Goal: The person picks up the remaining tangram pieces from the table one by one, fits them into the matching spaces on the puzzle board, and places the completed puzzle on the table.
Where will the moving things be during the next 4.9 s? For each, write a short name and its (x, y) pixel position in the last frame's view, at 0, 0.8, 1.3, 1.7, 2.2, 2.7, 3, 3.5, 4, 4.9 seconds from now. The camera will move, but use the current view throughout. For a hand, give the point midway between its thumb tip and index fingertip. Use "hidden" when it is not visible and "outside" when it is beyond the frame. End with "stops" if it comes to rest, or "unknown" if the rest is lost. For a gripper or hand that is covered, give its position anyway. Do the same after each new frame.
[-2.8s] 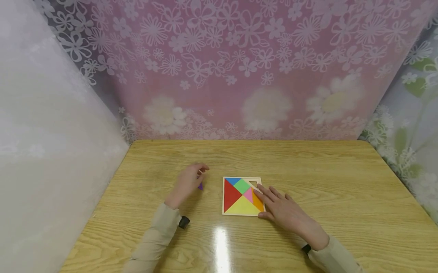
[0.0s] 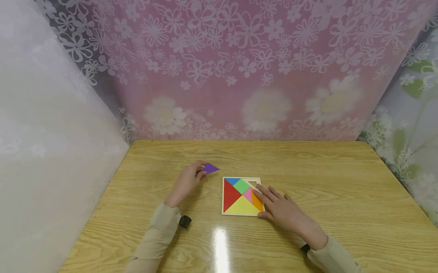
purple triangle tangram piece: (210, 168) (239, 173) (250, 178) (250, 178) (254, 182) (255, 183) (255, 183) (255, 183) (255, 183) (258, 191)
small pink triangle tangram piece: (248, 195) (248, 195) (248, 195) (248, 195) (248, 195) (248, 195) (248, 195) (248, 195) (249, 195) (253, 204)
square wooden tangram puzzle board: (242, 196) (242, 196) (242, 196) (242, 196) (242, 196) (242, 196) (242, 196) (242, 196) (242, 196) (246, 205)
left hand: (212, 168) (239, 171) (250, 174) (250, 173) (255, 179) (253, 179) (252, 187) (244, 188) (232, 196) unknown
right hand: (260, 202) (260, 202) (260, 202) (260, 202) (260, 202) (260, 202) (260, 202) (260, 202) (260, 202) (264, 211)

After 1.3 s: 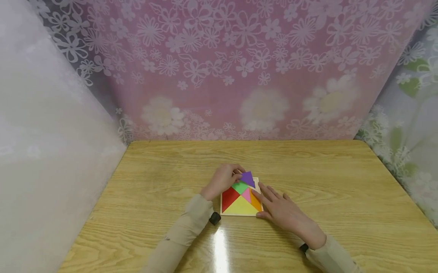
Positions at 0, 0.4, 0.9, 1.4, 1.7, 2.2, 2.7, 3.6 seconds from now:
purple triangle tangram piece: (248, 178) (248, 178) (252, 182) (253, 183) (253, 183) (253, 183) (253, 183) (256, 190)
small pink triangle tangram piece: (246, 195) (246, 195) (246, 195) (246, 195) (246, 195) (246, 195) (247, 195) (251, 204)
square wooden tangram puzzle board: (241, 196) (241, 196) (241, 196) (241, 196) (241, 196) (241, 196) (241, 196) (245, 205)
left hand: (248, 174) (249, 172) (254, 179) (252, 179) (251, 187) (243, 188) (231, 196) unknown
right hand: (259, 202) (258, 202) (258, 202) (259, 202) (259, 202) (258, 202) (258, 202) (263, 211)

